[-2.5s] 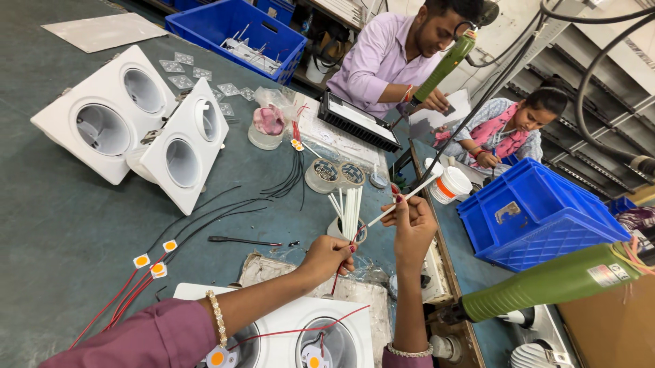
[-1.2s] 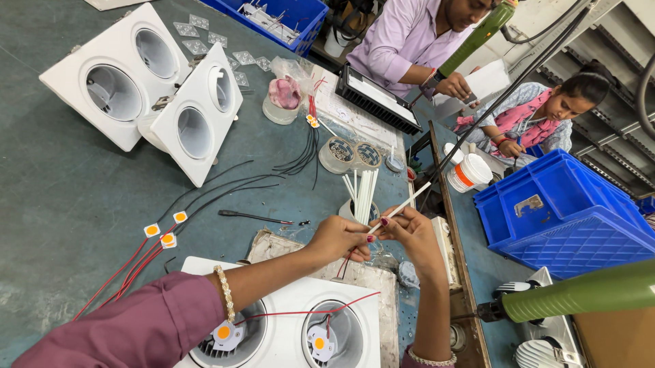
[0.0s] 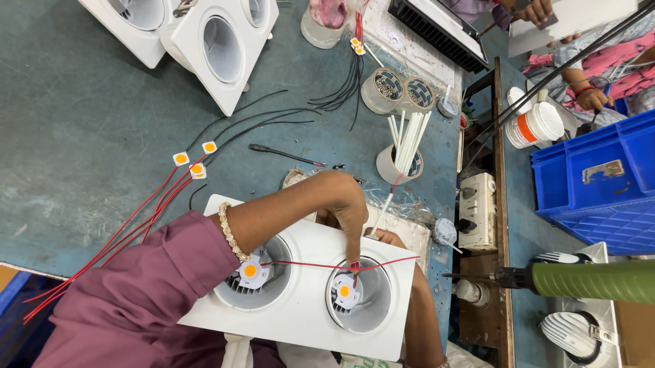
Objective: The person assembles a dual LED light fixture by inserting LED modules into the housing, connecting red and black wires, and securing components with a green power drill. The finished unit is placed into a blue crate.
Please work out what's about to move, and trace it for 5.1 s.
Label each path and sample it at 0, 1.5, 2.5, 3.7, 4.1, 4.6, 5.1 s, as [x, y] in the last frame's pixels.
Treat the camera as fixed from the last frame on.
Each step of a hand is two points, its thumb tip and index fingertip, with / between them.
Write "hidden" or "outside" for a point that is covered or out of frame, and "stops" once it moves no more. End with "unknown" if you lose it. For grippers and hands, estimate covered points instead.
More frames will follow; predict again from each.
white wire sleeve tube: [383, 213] [381, 215] [383, 208] hidden [382, 213] [394, 209] [403, 216]
red LED lead wire: [338, 267] [338, 267] [353, 313] stops
left hand: [349, 270]/[336, 250] [352, 267]/[342, 248] [343, 282]/[348, 266] [335, 280]/[342, 273] [335, 281]/[345, 273] stops
right hand: [364, 249]/[359, 244] [396, 261]/[381, 247] [376, 305]/[363, 280] [393, 242]/[376, 225] [377, 236]/[368, 226] [371, 244]/[363, 236] [377, 247]/[365, 238]

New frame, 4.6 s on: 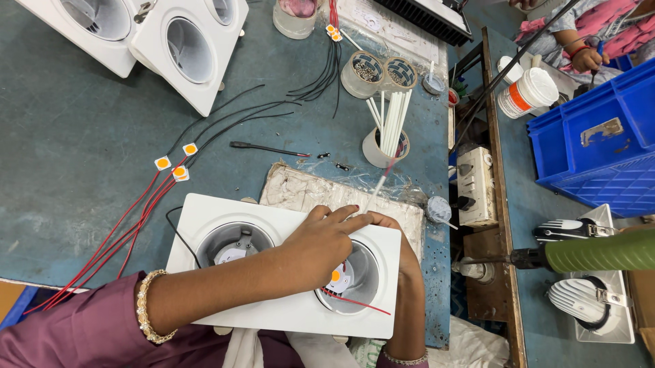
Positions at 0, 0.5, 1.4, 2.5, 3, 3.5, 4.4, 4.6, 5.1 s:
green electric screwdriver: [594, 252] [594, 252] [594, 252] [594, 252] [594, 252] [584, 245] [554, 278] [536, 270] [526, 268]
red LED lead wire: [350, 301] [350, 301] [326, 276] [354, 295] stops
small black metal clip: [323, 155] [323, 155] hidden [386, 251] [368, 254] hidden hidden hidden hidden
left hand: [327, 269]/[336, 260] [326, 269]/[341, 257] [328, 157]/[322, 152] [384, 252]/[380, 254] [354, 260]/[353, 256] [331, 258]/[338, 252] [337, 261]/[341, 256] stops
right hand: [364, 229]/[356, 222] [372, 231]/[359, 224] [378, 285]/[385, 253] [393, 263]/[399, 249] [379, 265]/[383, 257] [621, 283]/[612, 248] outside/[569, 257] [631, 346]/[516, 262] [610, 344]/[500, 261]

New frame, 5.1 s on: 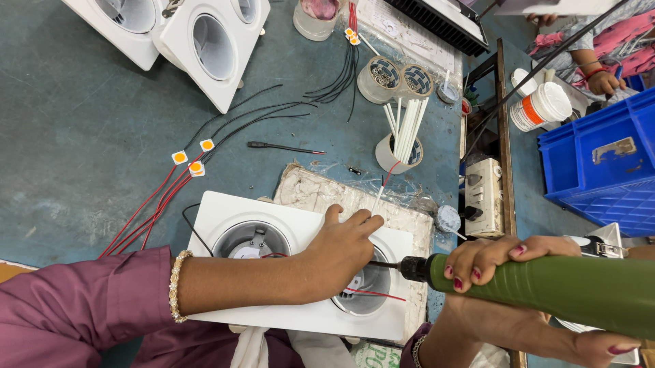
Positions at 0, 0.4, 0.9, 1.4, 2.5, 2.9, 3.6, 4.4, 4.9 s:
green electric screwdriver: [540, 284] [535, 283] [543, 288] [533, 280] [502, 205] [514, 227] [539, 250] [536, 279] [526, 279]
left hand: [350, 267]/[351, 262] [350, 268]/[350, 262] [336, 269]/[330, 266] [338, 271]/[328, 269] [341, 272]/[334, 272] [342, 271]/[335, 269] [340, 266]/[334, 260] [341, 276]/[335, 269] [340, 277]/[334, 270]
right hand: [621, 365]/[512, 275] [595, 363]/[505, 257] outside/[519, 262] outside/[507, 260] [523, 274]/[435, 199] [541, 297]/[453, 202] [594, 326]/[490, 230] [556, 322]/[519, 247] [576, 336]/[510, 244]

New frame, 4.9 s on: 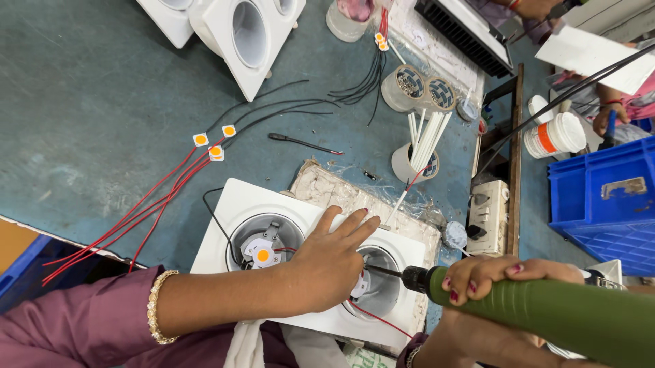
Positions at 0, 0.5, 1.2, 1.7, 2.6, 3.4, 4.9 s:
white dual LED fixture housing: [312, 265] [315, 264] [314, 264] [314, 260] [313, 259] [313, 263] [329, 295]
green electric screwdriver: [540, 307] [549, 306] [530, 283] [558, 295] [573, 306] [631, 345] [596, 295]
white wire sleeve tube: [397, 208] [397, 208] [397, 208] [397, 208] [397, 208] [397, 208] [414, 210]
black LED lead wire: [217, 220] [217, 220] [217, 220] [217, 220] [217, 220] [217, 220] [219, 284]
left hand: [345, 280]/[339, 273] [346, 279]/[341, 273] [348, 281]/[343, 273] [349, 278]/[342, 268] [349, 275]/[341, 263] [329, 259]/[355, 208] [205, 285]/[242, 201]
right hand: outside/[525, 270] outside/[510, 278] [537, 283]/[515, 252] [516, 244]/[525, 251] [517, 253]/[521, 256] outside/[646, 305] [384, 312]/[388, 288]

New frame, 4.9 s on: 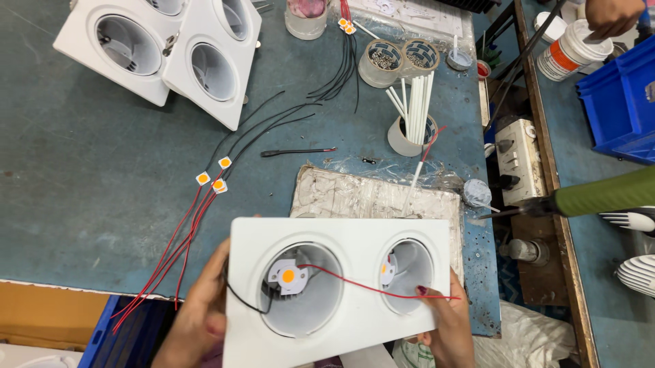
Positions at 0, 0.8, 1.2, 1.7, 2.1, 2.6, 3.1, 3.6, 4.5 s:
white dual LED fixture housing: [348, 286] [422, 274] [385, 273] [374, 250] stops
white wire sleeve tube: [414, 182] [482, 196] [432, 184] [399, 159] [410, 161] stops
red LED lead wire: [377, 291] [450, 278] [413, 275] [403, 239] [429, 267] [425, 242] [337, 260] [331, 246] hidden
black LED lead wire: [244, 302] [338, 241] [281, 269] [278, 266] [268, 255] stops
left hand: [225, 306]/[246, 223] [353, 264]/[355, 233] [318, 293]/[320, 251] [295, 315]/[308, 263] [299, 278]/[299, 225] [309, 265]/[305, 218] [307, 261]/[301, 212] [308, 260]/[303, 211] [314, 258]/[312, 221]
right hand: [421, 287]/[421, 263] [490, 301]/[482, 283] [456, 278]/[454, 257] [438, 235]/[442, 206] [414, 252]/[404, 232] [458, 244]/[438, 234] [350, 272]/[356, 266] [340, 257]/[352, 255] [331, 260]/[337, 250]

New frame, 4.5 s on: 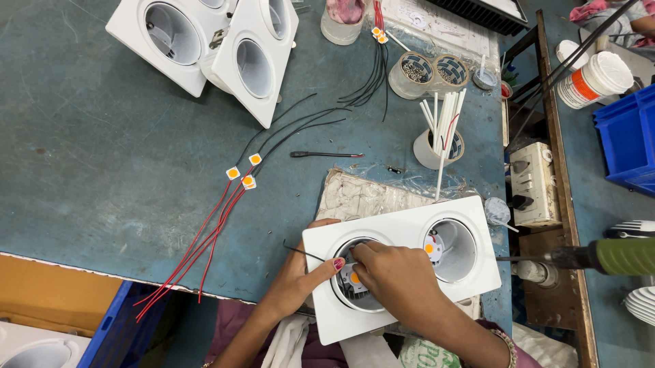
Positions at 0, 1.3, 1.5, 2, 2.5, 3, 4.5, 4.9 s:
red LED lead wire: hidden hidden [356, 247] [339, 225] [315, 193] [339, 187] stops
black LED lead wire: [309, 255] [309, 255] [309, 255] [309, 255] [309, 255] [309, 255] [363, 254] [364, 253]
left hand: [339, 263]/[336, 226] [305, 241]/[338, 245] [301, 228]/[331, 234] [339, 239]/[348, 238] [283, 173]/[284, 169] [276, 196]/[276, 193] [334, 238]/[339, 238] [337, 239]/[340, 238]
right hand: [354, 267]/[359, 257] [363, 265]/[368, 262] [368, 262]/[367, 251] [363, 259]/[366, 256] [390, 253]/[385, 225] [353, 300]/[350, 275] [362, 275]/[364, 268] [372, 275]/[372, 265]

